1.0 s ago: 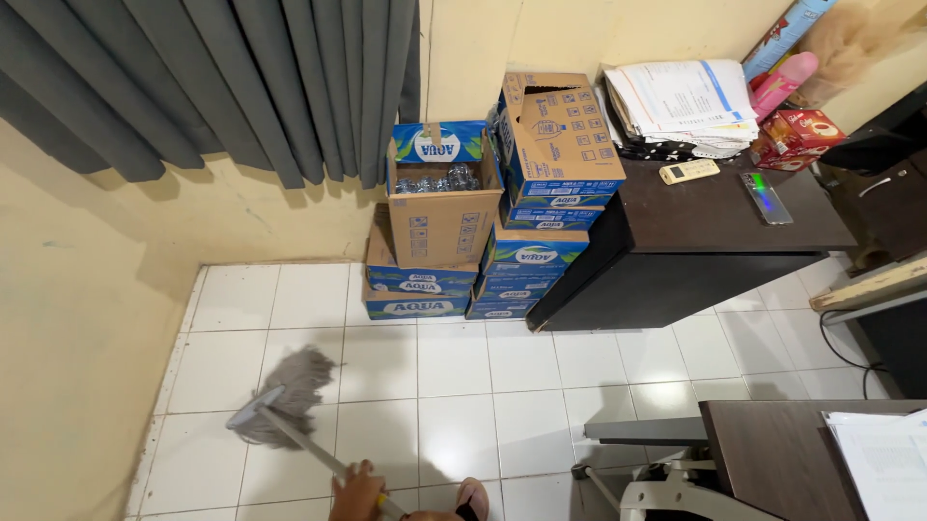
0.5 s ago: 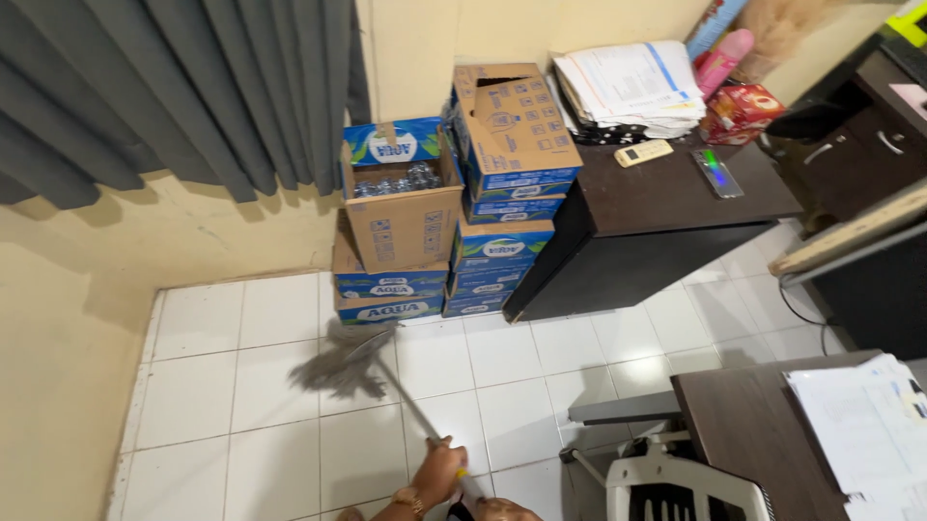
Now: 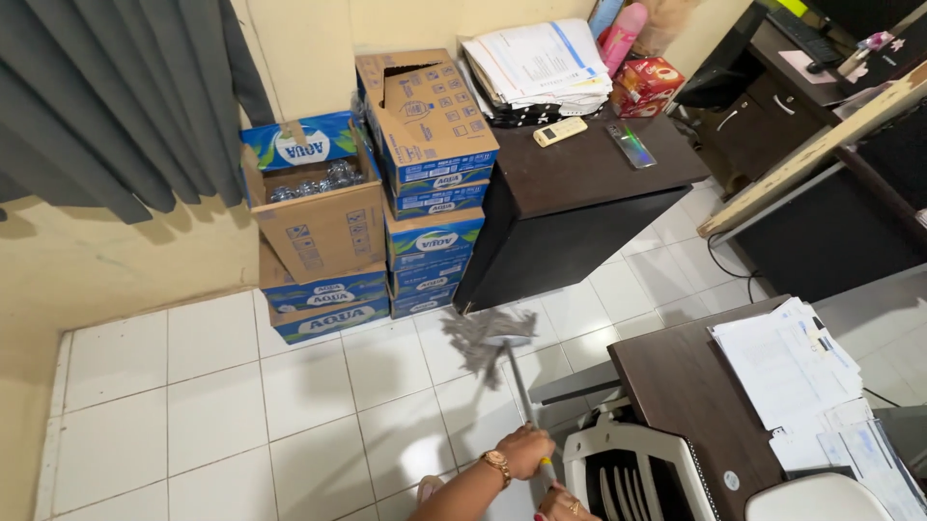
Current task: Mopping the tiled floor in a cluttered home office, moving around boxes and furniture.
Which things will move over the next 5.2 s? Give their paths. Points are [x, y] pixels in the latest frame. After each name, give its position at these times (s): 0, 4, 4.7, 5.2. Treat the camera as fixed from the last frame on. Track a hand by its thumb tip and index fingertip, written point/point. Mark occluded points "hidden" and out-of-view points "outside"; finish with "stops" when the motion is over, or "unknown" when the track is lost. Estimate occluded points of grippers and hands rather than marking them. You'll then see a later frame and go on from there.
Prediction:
grey string mop: [508, 349] [312, 453] outside [346, 417]
left hand: [538, 466]/[544, 463] [414, 508]/[406, 518] outside [421, 496]/[422, 499]
right hand: [529, 486]/[549, 502] outside outside [423, 514]/outside

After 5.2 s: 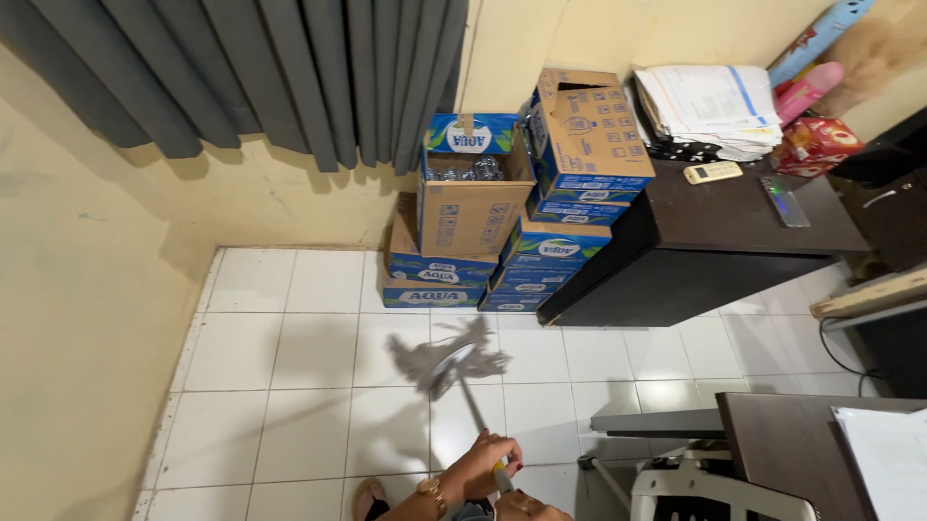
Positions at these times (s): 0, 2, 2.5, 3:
grey string mop: [459, 376] [547, 389] [514, 391] [298, 391]
left hand: [514, 465]/[514, 468] [540, 509]/[552, 504] [473, 492]/[496, 498] [367, 507]/[374, 501]

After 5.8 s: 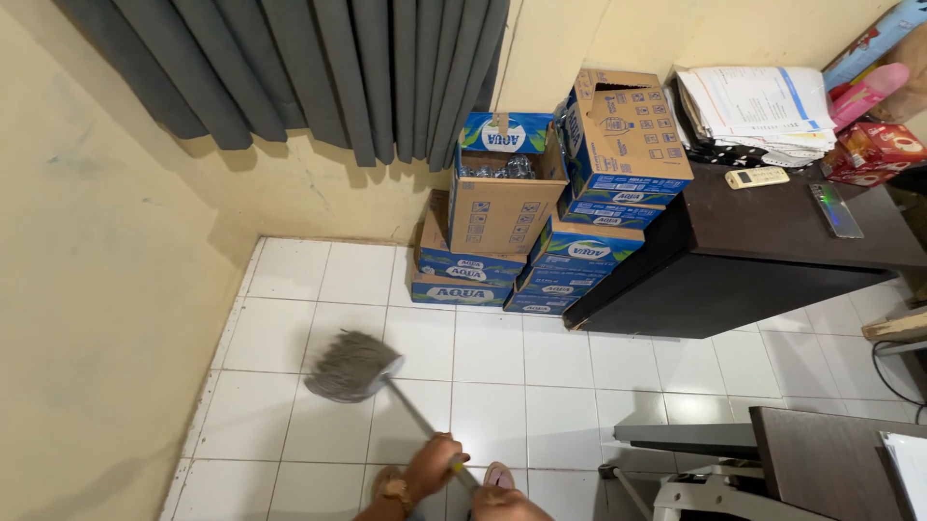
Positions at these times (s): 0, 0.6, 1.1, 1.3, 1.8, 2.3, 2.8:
grey string mop: [382, 376] [528, 376] [380, 359] [358, 342] [491, 352] [509, 379] [273, 359]
left hand: [475, 457]/[458, 467] [562, 474]/[536, 475] [449, 423]/[452, 426] [457, 417]/[451, 409] [548, 469]/[549, 462] [544, 473]/[544, 480] [368, 449]/[373, 442]
right hand: [493, 479]/[483, 479] outside [494, 454]/[505, 475] [493, 437]/[498, 457] outside [544, 514]/outside [345, 502]/[370, 516]

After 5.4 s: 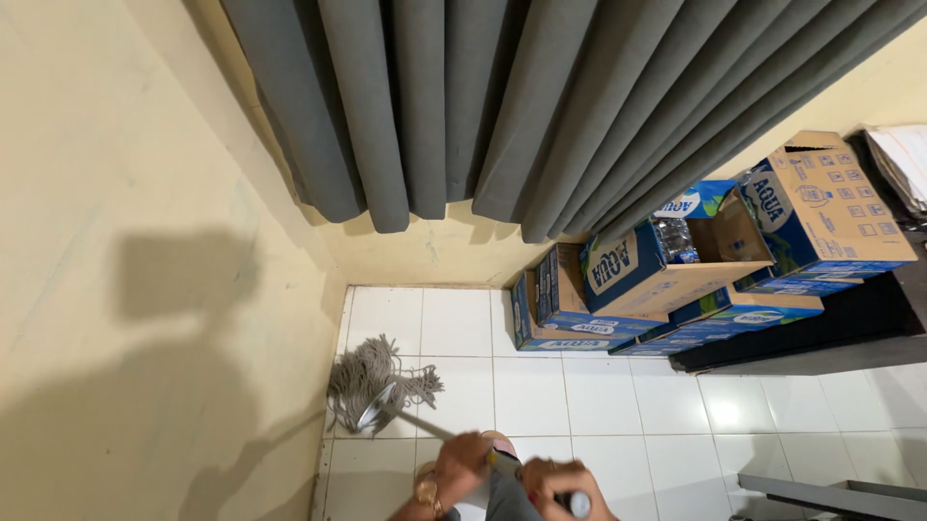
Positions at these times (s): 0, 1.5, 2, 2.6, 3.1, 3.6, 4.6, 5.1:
grey string mop: [385, 405] [394, 359] [391, 347] [371, 320] [456, 320] [480, 343] [482, 303] [564, 365]
left hand: [486, 451]/[489, 462] [480, 464]/[494, 450] [563, 466]/[567, 455] [443, 440]/[439, 434] [518, 422]/[508, 410] [554, 448]/[534, 454] [524, 420]/[537, 408] [655, 497]/[638, 498]

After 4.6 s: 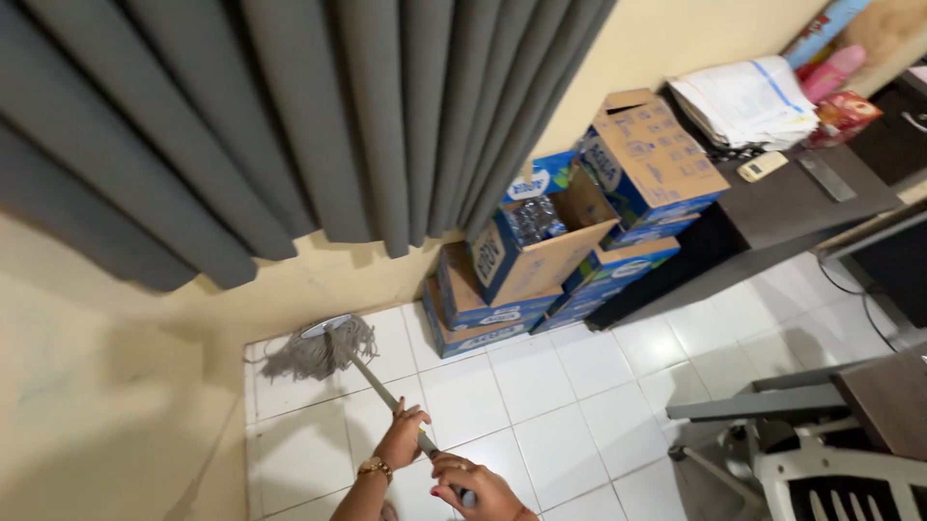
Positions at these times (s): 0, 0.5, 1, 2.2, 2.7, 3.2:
grey string mop: [336, 342] [424, 383] [295, 443] [416, 339] [405, 448] [266, 410]
left hand: [423, 442]/[433, 425] [544, 482]/[532, 487] [439, 470]/[428, 477] [477, 434]/[481, 430] outside [390, 464]/[374, 460]
right hand: [435, 491]/[443, 494] outside outside [520, 485]/[523, 506] unknown

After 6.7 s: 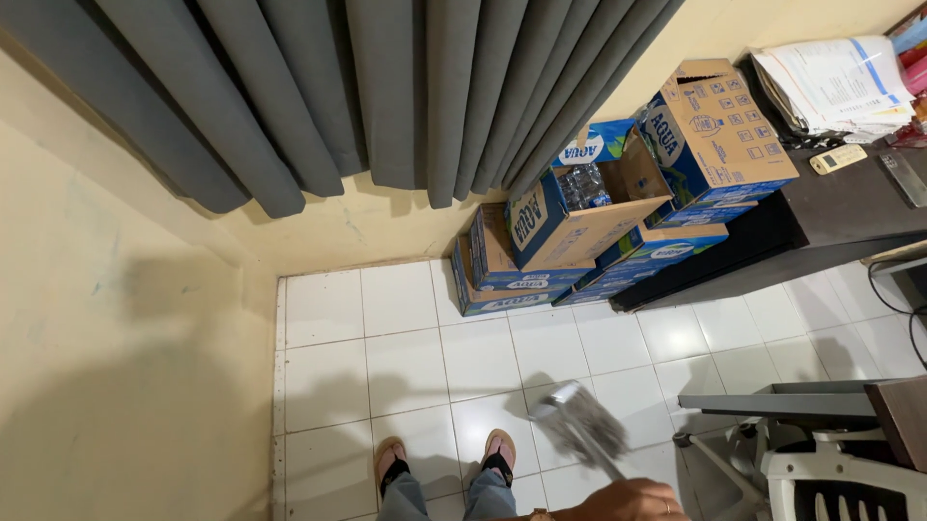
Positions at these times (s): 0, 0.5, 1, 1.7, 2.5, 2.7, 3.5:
grey string mop: [569, 414] [355, 370] [342, 310] [399, 330] [305, 345] [390, 320] [289, 348]
left hand: outside [466, 439]/[454, 451] [439, 396]/[437, 396] [518, 405]/[504, 419] [430, 407]/[423, 422] [500, 396]/[485, 415] [411, 415]/[408, 419]

